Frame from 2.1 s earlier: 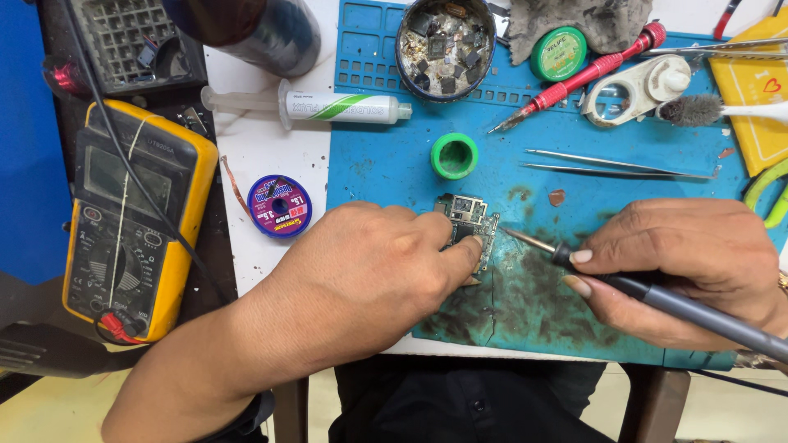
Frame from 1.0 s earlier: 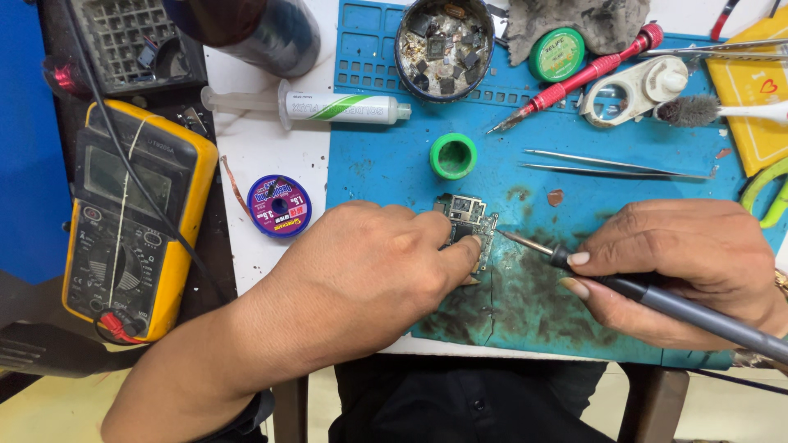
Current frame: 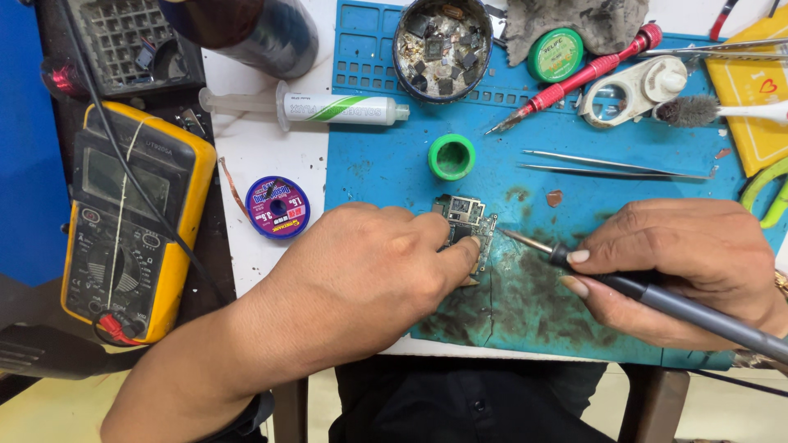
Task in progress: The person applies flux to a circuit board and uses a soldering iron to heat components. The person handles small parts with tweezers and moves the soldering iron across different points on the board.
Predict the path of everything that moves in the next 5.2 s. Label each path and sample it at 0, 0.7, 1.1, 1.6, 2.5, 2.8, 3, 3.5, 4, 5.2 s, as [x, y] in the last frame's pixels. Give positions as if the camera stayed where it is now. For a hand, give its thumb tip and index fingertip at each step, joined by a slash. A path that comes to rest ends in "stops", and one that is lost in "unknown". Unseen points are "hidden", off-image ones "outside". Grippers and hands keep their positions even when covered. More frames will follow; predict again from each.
grey soldering iron: [658, 299] [658, 300] [665, 295] [661, 307] [713, 284] [679, 298] [674, 291] [663, 293] [662, 295] [660, 300]
right hand: [578, 283]/[580, 257] [576, 284]/[580, 261] [581, 273]/[591, 251] [585, 277]/[588, 260] [612, 257]/[624, 249] [593, 281]/[602, 250] [584, 278]/[596, 249] [581, 284]/[582, 255] [581, 282]/[580, 254] [583, 287]/[577, 260]

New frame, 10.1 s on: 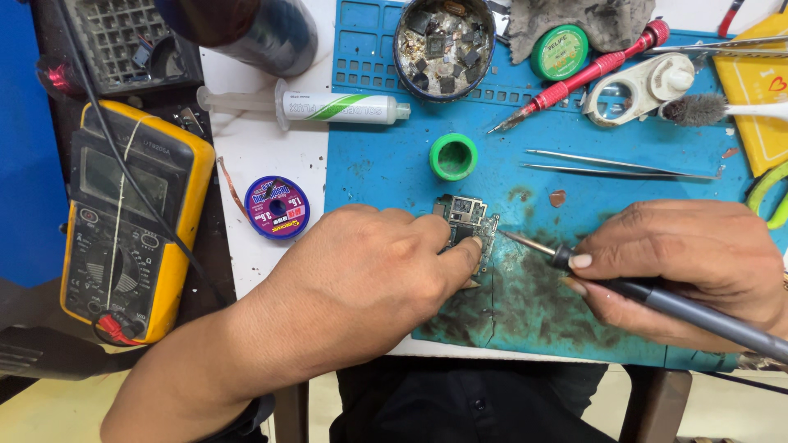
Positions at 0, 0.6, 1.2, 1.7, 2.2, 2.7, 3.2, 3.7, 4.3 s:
grey soldering iron: [660, 302] [661, 298] [661, 298] [662, 300] [675, 294] [688, 303] [772, 247] [744, 239] [758, 257]
flux syringe with green and white label: [310, 106] [310, 106] [310, 106] [310, 106] [310, 106] [310, 106] [349, 122] [350, 149] [415, 169]
metal tweezers: [621, 169] [621, 169] [621, 169] [621, 169] [621, 169] [621, 169] [621, 169] [648, 151] [638, 185]
left hand: [428, 277]/[467, 243] [427, 276]/[466, 246] [427, 278]/[469, 244] [427, 276]/[468, 242] [428, 274]/[462, 248] [388, 148]/[377, 132] [342, 143]/[321, 136] [365, 170]/[331, 141] [424, 180]/[410, 154]
right hand: [582, 285]/[578, 258] [580, 283]/[579, 256] [581, 284]/[581, 257] [580, 286]/[579, 259] [585, 272]/[598, 249] [595, 267]/[612, 252] [674, 174]/[698, 144] [683, 184]/[701, 161] [638, 187]/[679, 166]

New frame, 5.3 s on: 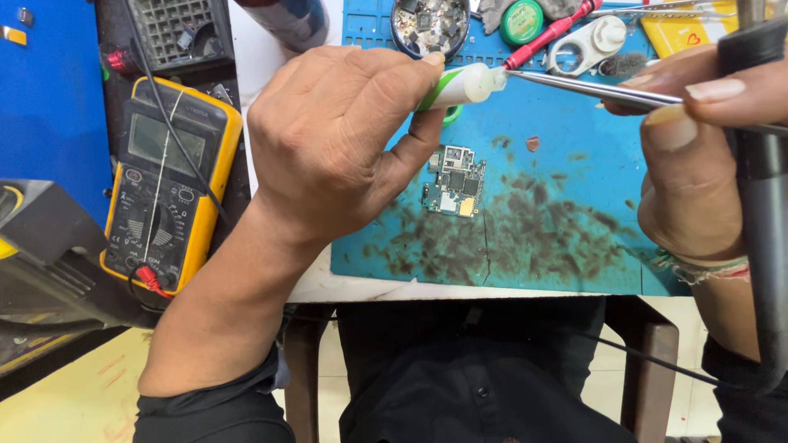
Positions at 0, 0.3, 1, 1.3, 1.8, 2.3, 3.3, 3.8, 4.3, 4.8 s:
grey soldering iron: [763, 166] [751, 172] [762, 152] [753, 158] [613, 212] [589, 223] [637, 223] [619, 226] stops
flux syringe with green and white label: [441, 90] [445, 88] [444, 102] [382, 64] [319, 78] stops
metal tweezers: [646, 100] [645, 101] [637, 95] [653, 78] [572, 163] [526, 191] [433, 174] stops
left hand: [418, 105]/[427, 71] [422, 105]/[430, 67] [426, 114]/[451, 71] [383, 89]/[383, 31] [468, 140]/[477, 88] [491, 172]/[503, 132] [468, 173]/[450, 164] [466, 177]/[447, 165] [469, 174]/[447, 163] [469, 168]/[445, 161]
right hand: [665, 125]/[655, 109] [654, 129]/[644, 115] [678, 125]/[633, 104] [667, 119]/[653, 90] [539, 170]/[554, 138] [528, 230]/[545, 160] [568, 222]/[574, 196] [550, 225]/[556, 197] stops

